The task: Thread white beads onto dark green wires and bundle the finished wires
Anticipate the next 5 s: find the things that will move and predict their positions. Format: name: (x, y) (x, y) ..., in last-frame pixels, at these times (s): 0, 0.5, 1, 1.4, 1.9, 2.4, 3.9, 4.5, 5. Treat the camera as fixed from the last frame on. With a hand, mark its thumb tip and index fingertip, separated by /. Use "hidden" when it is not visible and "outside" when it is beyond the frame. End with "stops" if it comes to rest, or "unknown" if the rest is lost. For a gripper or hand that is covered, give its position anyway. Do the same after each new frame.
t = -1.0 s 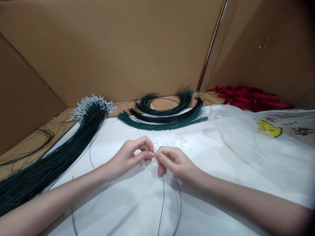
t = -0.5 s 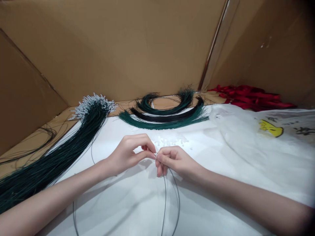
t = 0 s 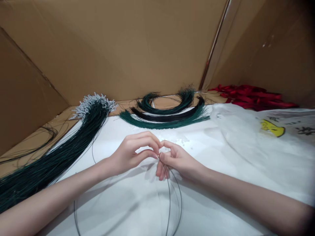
left hand: (157, 153)/(157, 156) (156, 150)/(156, 155) (155, 149)/(154, 148) (156, 150)/(156, 152) (157, 149)/(155, 152) (157, 148)/(155, 152) (150, 137)/(151, 140) (156, 144)/(154, 146) (156, 145)/(155, 147)
right hand: (157, 151)/(157, 154) (157, 149)/(156, 149) (154, 158)/(160, 163) (155, 156)/(159, 160) (154, 158)/(160, 162) (156, 152)/(158, 158) (155, 155)/(158, 159) (158, 154)/(161, 157) (158, 154)/(161, 157)

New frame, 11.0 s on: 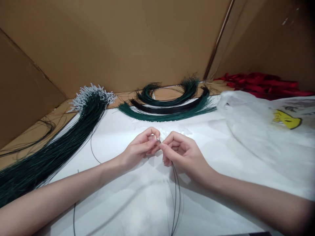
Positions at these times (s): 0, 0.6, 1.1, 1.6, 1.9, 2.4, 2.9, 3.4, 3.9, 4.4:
right hand: (160, 146)/(164, 152) (159, 146)/(164, 153) (159, 147)/(162, 153) (160, 148)/(164, 154) (160, 148)/(163, 154) (160, 148)/(164, 154) (161, 150)/(165, 153) (161, 153)/(165, 155) (161, 149)/(165, 153) (161, 147)/(164, 152)

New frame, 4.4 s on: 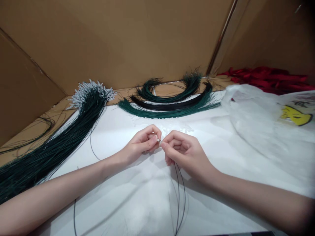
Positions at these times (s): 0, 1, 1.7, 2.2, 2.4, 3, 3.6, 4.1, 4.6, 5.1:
folded dark green wire: (179, 186) (179, 185) (179, 185) (180, 186) (180, 186) (181, 186) (180, 185) (179, 185) (178, 184) (179, 176)
left hand: (159, 137)/(159, 141) (159, 137)/(158, 142) (160, 138)/(160, 139) (161, 138)/(158, 141) (162, 138)/(159, 140) (161, 139)/(158, 142) (161, 138)/(159, 140) (159, 137)/(160, 139) (158, 136)/(156, 137) (153, 133)/(152, 143)

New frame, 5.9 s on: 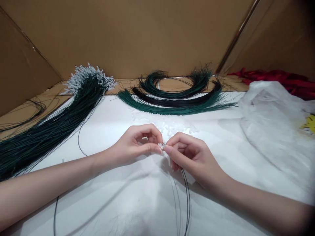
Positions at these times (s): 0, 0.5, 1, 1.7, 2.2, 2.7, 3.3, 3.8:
right hand: (162, 148)/(168, 155) (162, 150)/(166, 156) (162, 150)/(166, 158) (161, 153)/(168, 158) (160, 156)/(169, 159) stops

